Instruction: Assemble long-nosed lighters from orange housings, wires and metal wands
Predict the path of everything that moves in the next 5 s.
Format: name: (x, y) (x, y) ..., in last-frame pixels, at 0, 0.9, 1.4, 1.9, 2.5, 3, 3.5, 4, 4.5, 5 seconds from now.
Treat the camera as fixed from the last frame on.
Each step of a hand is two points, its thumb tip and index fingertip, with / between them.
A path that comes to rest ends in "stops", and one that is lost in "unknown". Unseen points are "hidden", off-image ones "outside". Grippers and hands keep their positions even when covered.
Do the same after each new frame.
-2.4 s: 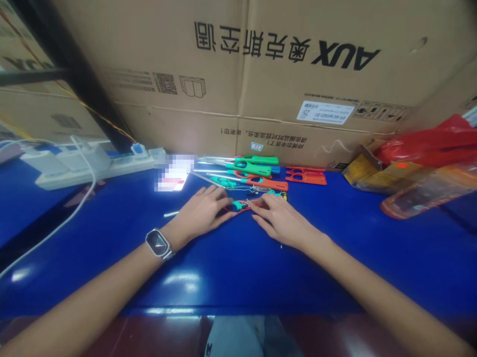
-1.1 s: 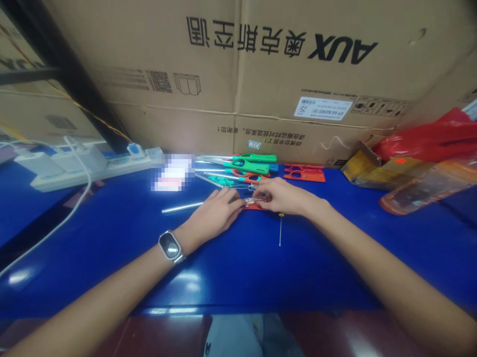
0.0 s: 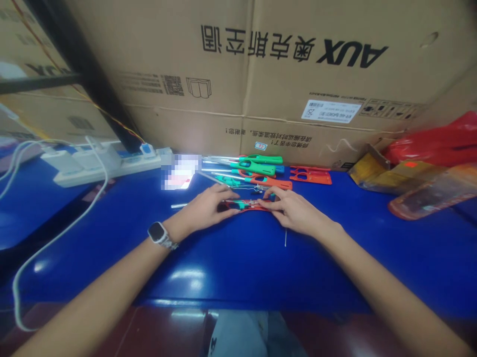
orange lighter body with metal wand: (241, 205) (245, 203) (244, 204) (239, 206) (228, 205) (227, 206) (230, 205) (232, 205) (243, 202) (248, 204)
left hand: (241, 211)/(243, 200) (247, 207)/(252, 204) (245, 208)/(250, 201) (245, 209)/(249, 206) (204, 209)/(214, 202) (202, 207)/(209, 208) (211, 206)/(217, 203) (214, 205)/(216, 211) (231, 204)/(232, 209) (229, 191)/(241, 188)
right hand: (269, 207)/(255, 206) (267, 206)/(255, 188) (261, 207)/(252, 197) (246, 209)/(243, 191) (236, 217)/(240, 193) (236, 217)/(239, 194) (236, 217)/(239, 194) (240, 217)/(242, 196) (256, 214)/(256, 194) (281, 192)/(267, 182)

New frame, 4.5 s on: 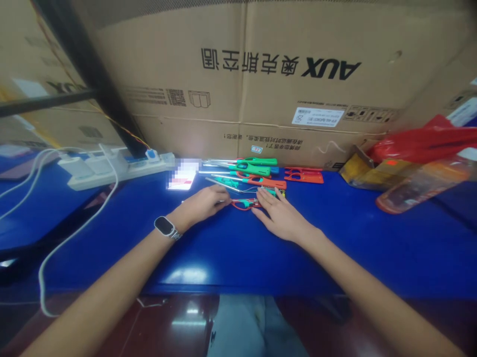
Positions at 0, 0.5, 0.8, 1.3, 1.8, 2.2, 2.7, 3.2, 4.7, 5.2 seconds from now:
orange housing cover half: (305, 178) (305, 178) (305, 178) (305, 178) (305, 179) (299, 181) (251, 200) (251, 203) (263, 188) (256, 194)
left hand: (230, 203)/(231, 208) (227, 191)/(238, 188) (231, 179)/(238, 179) (279, 183)/(282, 183) (294, 180)/(297, 173) (290, 176)/(294, 175) (234, 204)/(239, 195) (227, 205)/(238, 199) (242, 200)/(243, 199) (243, 197)/(246, 200)
right hand: (252, 211)/(253, 193) (275, 190)/(263, 182) (268, 185)/(262, 184) (304, 186)/(297, 180) (306, 185)/(302, 172) (299, 187)/(294, 172) (254, 205)/(249, 197) (253, 209)/(250, 200) (263, 195)/(262, 188) (255, 199)/(255, 193)

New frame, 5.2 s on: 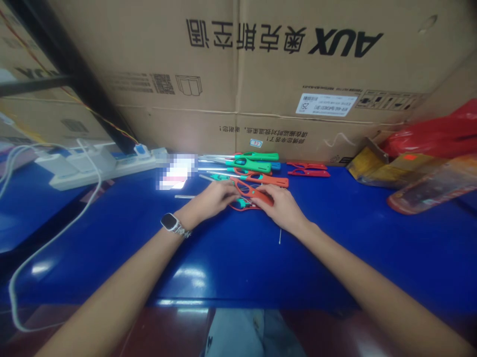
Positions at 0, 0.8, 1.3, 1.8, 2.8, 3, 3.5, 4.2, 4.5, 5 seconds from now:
orange lighter body with metal wand: (240, 204) (241, 204) (236, 202) (240, 205) (241, 204) (240, 204) (241, 205) (247, 191) (235, 198) (204, 189)
orange housing cover half: (255, 193) (252, 195) (248, 201) (249, 204) (252, 203) (252, 203) (251, 205) (254, 197) (242, 211) (184, 217)
left hand: (240, 197)/(244, 200) (240, 212)/(242, 202) (233, 216)/(231, 189) (240, 215)/(239, 200) (245, 212)/(244, 202) (245, 213)/(243, 202) (245, 214)/(243, 201) (235, 182)/(217, 165) (234, 171)/(243, 184) (213, 170)/(214, 178)
right hand: (254, 199)/(254, 192) (254, 201)/(254, 193) (253, 207)/(250, 197) (251, 210)/(249, 202) (255, 208)/(251, 202) (256, 208)/(252, 202) (258, 213)/(259, 206) (252, 191)/(258, 200) (235, 199)/(240, 206) (240, 181)/(236, 183)

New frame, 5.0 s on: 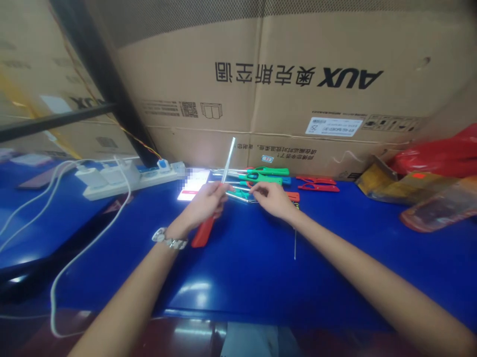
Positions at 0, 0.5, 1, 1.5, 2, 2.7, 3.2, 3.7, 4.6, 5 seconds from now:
orange lighter body with metal wand: (216, 200) (222, 203) (228, 204) (232, 209) (238, 210) (239, 209) (240, 210) (245, 209) (245, 214) (248, 216)
small green collar ring: hidden hidden hidden (275, 183) (282, 188) (284, 194) (285, 201) (270, 200) (253, 209) (256, 211)
left hand: (231, 184)/(231, 192) (233, 199)/(232, 206) (236, 203)/(233, 210) (238, 205)/(235, 214) (244, 211)/(239, 218) (246, 211)/(239, 216) (247, 213)/(240, 218) (251, 210)/(247, 206) (249, 216)/(253, 195) (255, 220)/(261, 198)
right hand: (254, 195)/(250, 196) (239, 193)/(241, 192) (260, 193)/(259, 194) (268, 182)/(272, 184) (279, 184)/(281, 185) (283, 192)/(290, 194) (287, 199)/(295, 199) (269, 198)/(266, 198) (255, 210)/(256, 205) (254, 218)/(259, 212)

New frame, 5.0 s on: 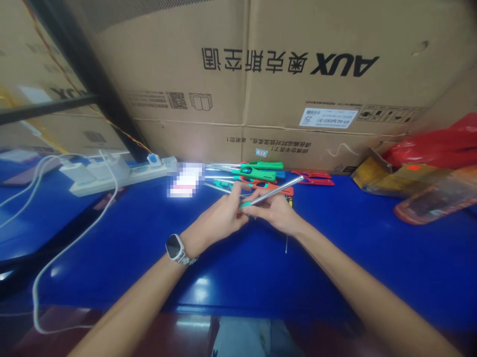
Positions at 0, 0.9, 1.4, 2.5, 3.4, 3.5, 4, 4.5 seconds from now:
orange lighter body with metal wand: (238, 210) (242, 197) (255, 212) (265, 212) (236, 219) stops
orange housing cover half: hidden (239, 221) (267, 218) (279, 214) (248, 216) stops
small green collar ring: (245, 205) hidden hidden (248, 205) (230, 213) (228, 214) (219, 219) (219, 219)
black and yellow screwdriver: (287, 238) (287, 238) (287, 238) (287, 238) (292, 218) (295, 217) (282, 189) (250, 172)
left hand: (245, 215)/(252, 192) (257, 172)/(256, 181) (251, 191)/(259, 197) (241, 206)/(240, 205) (245, 213)/(244, 217) (248, 212)/(246, 216) (248, 179)/(247, 188) (216, 174)/(216, 182)
right hand: (242, 212)/(249, 206) (259, 201)/(265, 193) (254, 230)/(257, 217) (284, 223)/(280, 208) (281, 212)/(289, 212) (285, 212)/(295, 216) (272, 177)/(286, 181) (245, 169)/(253, 170)

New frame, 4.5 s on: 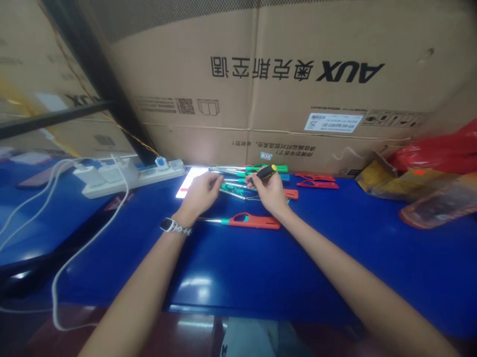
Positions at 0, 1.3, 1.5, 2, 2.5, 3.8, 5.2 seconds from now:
orange lighter body with metal wand: (241, 220) (241, 220) (241, 220) (241, 220) (241, 220) (242, 217) (229, 219)
black and yellow screwdriver: (257, 177) (286, 187) (288, 188) (289, 189) (289, 189) (294, 189) (275, 189)
left hand: (223, 177)/(223, 185) (248, 199)/(248, 201) (247, 201)/(247, 202) (248, 204)/(249, 206) (249, 204)/(250, 207) (260, 223)/(257, 214) (275, 201)/(270, 203)
right hand: (252, 172)/(259, 173) (280, 181)/(284, 182) (281, 181)/(287, 182) (282, 181)/(289, 181) (282, 181)/(289, 181) (280, 184)/(288, 182) (265, 192)/(275, 191)

